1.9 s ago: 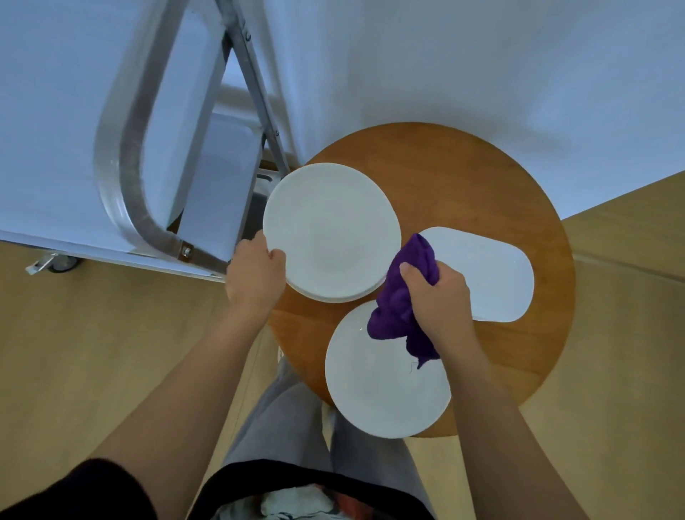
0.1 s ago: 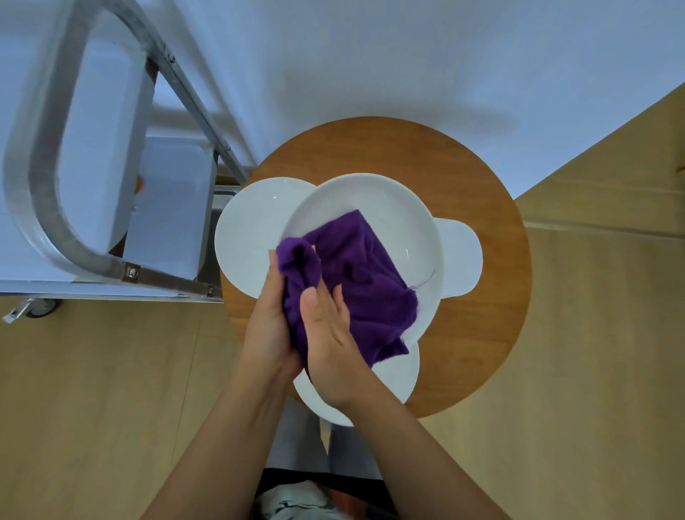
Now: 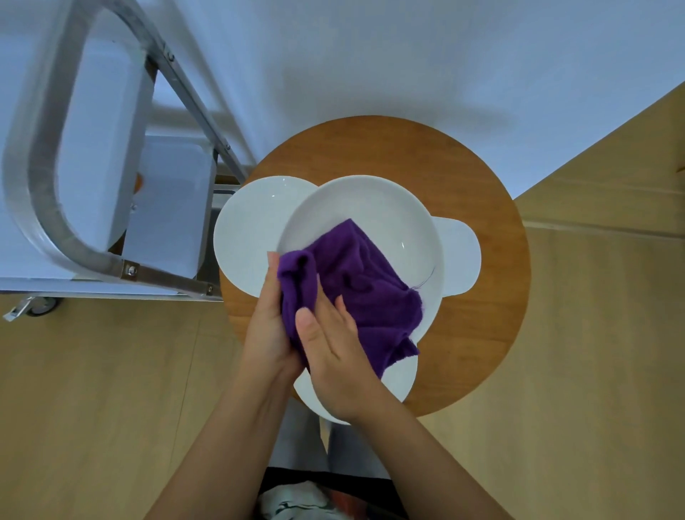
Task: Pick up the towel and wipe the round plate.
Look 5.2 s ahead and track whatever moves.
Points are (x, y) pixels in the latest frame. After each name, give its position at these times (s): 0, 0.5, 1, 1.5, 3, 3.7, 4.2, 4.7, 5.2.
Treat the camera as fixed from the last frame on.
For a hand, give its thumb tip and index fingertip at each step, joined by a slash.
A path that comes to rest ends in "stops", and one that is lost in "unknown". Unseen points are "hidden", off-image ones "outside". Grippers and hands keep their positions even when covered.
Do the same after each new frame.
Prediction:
purple towel: (355, 292) (386, 311) (347, 292) (389, 265) (420, 344) (351, 287) (409, 296) (424, 295) (387, 324)
round white plate: (361, 266) (353, 289) (363, 320) (331, 283) (334, 315) (314, 344) (348, 269) (346, 303) (348, 274)
left hand: (277, 258)/(313, 251) (278, 254)/(308, 246) (293, 254)/(329, 257) (250, 267)/(293, 246) (276, 314)/(286, 284) (330, 339)/(343, 293) (320, 272)/(314, 230) (291, 246)/(321, 240) (355, 283)/(353, 265)
right hand: (292, 310)/(285, 261) (386, 310)/(375, 306) (298, 342)/(291, 288) (352, 295)/(363, 255) (414, 304)/(401, 300) (321, 298)/(338, 216) (406, 265)/(422, 241) (413, 269)/(408, 255) (388, 304)/(379, 294)

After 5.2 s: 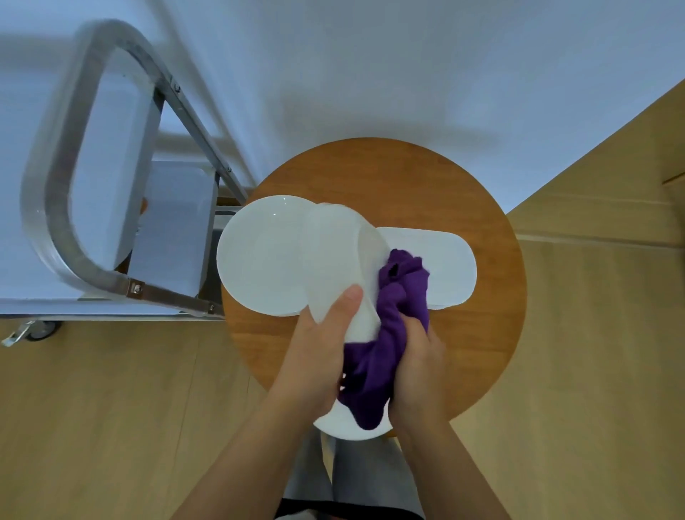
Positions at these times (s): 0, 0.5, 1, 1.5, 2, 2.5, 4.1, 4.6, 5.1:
purple towel: (387, 332) (389, 301) (434, 384) (467, 404) (425, 382) (423, 349) (351, 274) (358, 259) (363, 316)
round white plate: (348, 284) (350, 297) (365, 306) (373, 362) (351, 374) (350, 366) (351, 389) stops
round white plate: (275, 255) (275, 255) (275, 255) (275, 255) (275, 255) (275, 255) (202, 201) (313, 258) (359, 265)
left hand: (355, 290)/(352, 275) (374, 299)/(383, 302) (393, 369)/(415, 313) (295, 341)/(294, 332) (286, 377)/(287, 380) (290, 369)/(288, 374) (209, 222)/(241, 224) (268, 263)/(306, 262) (277, 267)/(317, 270)
right hand: (388, 314)/(379, 304) (377, 302)/(366, 296) (439, 289)/(409, 283) (432, 354)/(427, 343) (410, 363)/(418, 368) (415, 337)/(425, 345) (346, 258)/(357, 246) (312, 226)/(351, 194) (313, 334)/(289, 304)

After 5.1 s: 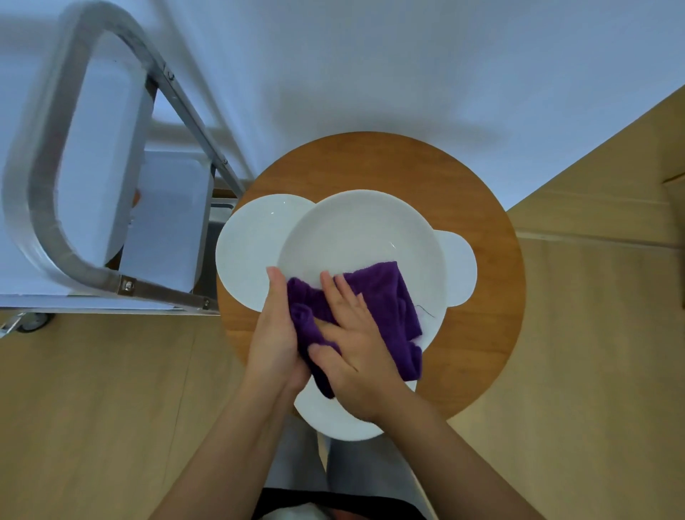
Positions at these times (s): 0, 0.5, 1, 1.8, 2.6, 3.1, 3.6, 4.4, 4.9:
purple towel: (362, 319) (381, 302) (362, 283) (335, 354) (336, 358) (379, 350) (417, 381) (332, 295) (404, 314)
round white plate: (362, 279) (379, 311) (374, 325) (350, 258) (351, 259) (342, 285) (348, 297) (310, 372) (309, 334)
left hand: (274, 269)/(315, 271) (307, 266)/(341, 268) (289, 252)/(331, 267) (248, 243)/(286, 242) (240, 247)/(289, 241) (249, 246)/(289, 249) (280, 316)/(300, 288) (332, 376)/(336, 331) (266, 357)/(273, 300)
right hand: (310, 339)/(285, 306) (380, 298)/(373, 264) (312, 313)/(314, 259) (333, 345)/(327, 359) (324, 358)/(314, 359) (350, 375)/(344, 344) (431, 326)/(401, 294) (292, 283)/(299, 232) (379, 297)/(397, 251)

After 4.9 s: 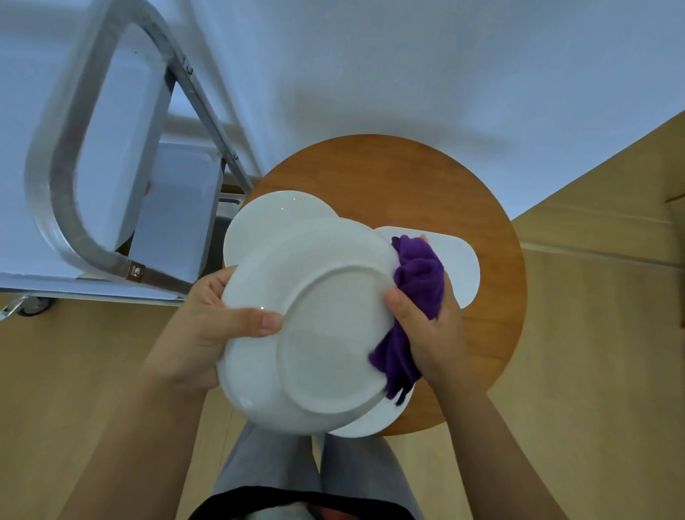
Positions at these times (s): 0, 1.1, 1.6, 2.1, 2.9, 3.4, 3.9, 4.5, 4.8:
purple towel: (410, 311) (397, 312) (382, 270) (363, 315) (394, 361) (458, 390) (444, 413) (442, 408) (437, 397)
round white plate: (316, 326) (346, 269) (345, 279) (323, 260) (341, 298) (376, 332) (361, 365) (352, 366) (348, 376)
left hand: (275, 343)/(285, 288) (349, 257)/(354, 233) (351, 251)/(360, 238) (284, 232)/(319, 235) (326, 287)/(343, 269) (420, 394)/(437, 339) (291, 350)/(287, 361) (290, 354)/(290, 357) (253, 299)/(259, 312)
right hand: (386, 292)/(405, 250) (389, 286)/(399, 270) (375, 217)/(359, 232) (327, 353)/(335, 315) (387, 334)/(376, 347) (412, 328)/(420, 327) (410, 374)/(404, 368) (404, 365)/(416, 373) (391, 348)/(407, 355)

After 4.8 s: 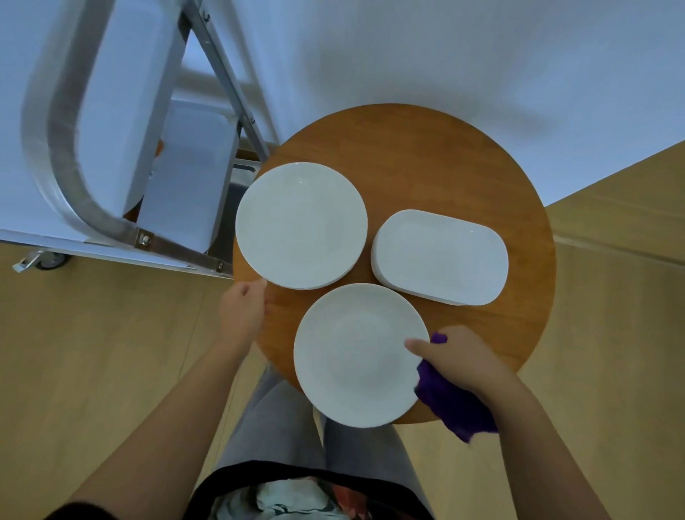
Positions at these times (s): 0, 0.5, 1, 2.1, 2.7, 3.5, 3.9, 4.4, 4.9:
purple towel: (449, 397) (334, 280) (331, 263) (408, 368) (424, 322) (397, 353) (564, 307) (391, 378) (498, 365)
round white plate: (301, 225) (294, 220) (286, 209) (418, 303) (431, 378) (437, 278) (455, 300) (423, 281) (411, 267)
left hand: (263, 277)/(269, 291) (254, 260)/(250, 277) (235, 189)/(236, 195) (348, 243)/(375, 251) (402, 274)/(412, 292) (343, 242)/(373, 254) (364, 249)/(404, 246) (327, 245)/(360, 246) (317, 212)/(348, 222)
right hand: (404, 341)/(421, 349) (327, 230)/(329, 240) (336, 242)/(345, 232) (388, 348)/(406, 382) (414, 367)/(386, 316) (389, 327)/(398, 374) (589, 252)/(557, 272) (379, 378)/(378, 377) (477, 370)/(471, 346)

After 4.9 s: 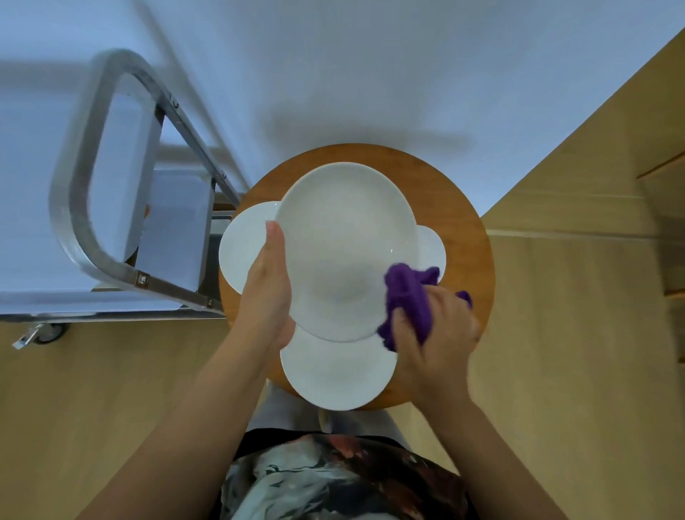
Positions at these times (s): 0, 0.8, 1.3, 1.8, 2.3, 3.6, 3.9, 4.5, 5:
purple towel: (410, 303) (376, 360) (282, 251) (345, 268) (388, 286) (429, 260) (324, 245) (350, 354) (399, 345)
round white plate: (346, 252) (314, 280) (260, 307) (255, 306) (300, 241) (289, 269) (271, 245) (269, 213) (339, 283)
left hand: (264, 218)/(293, 226) (228, 259)/(276, 242) (276, 290)/(299, 269) (219, 318)/(265, 269) (260, 250)/(272, 209) (264, 264)/(297, 227) (258, 223)/(287, 203) (222, 176)/(239, 174) (361, 349)/(390, 300)
right hand: (392, 307)/(394, 297) (376, 299)/(368, 265) (246, 264)/(252, 198) (308, 258)/(339, 203) (379, 255)/(389, 246) (459, 213)/(439, 205) (299, 228)/(311, 202) (365, 326)/(358, 322) (378, 284)/(386, 279)

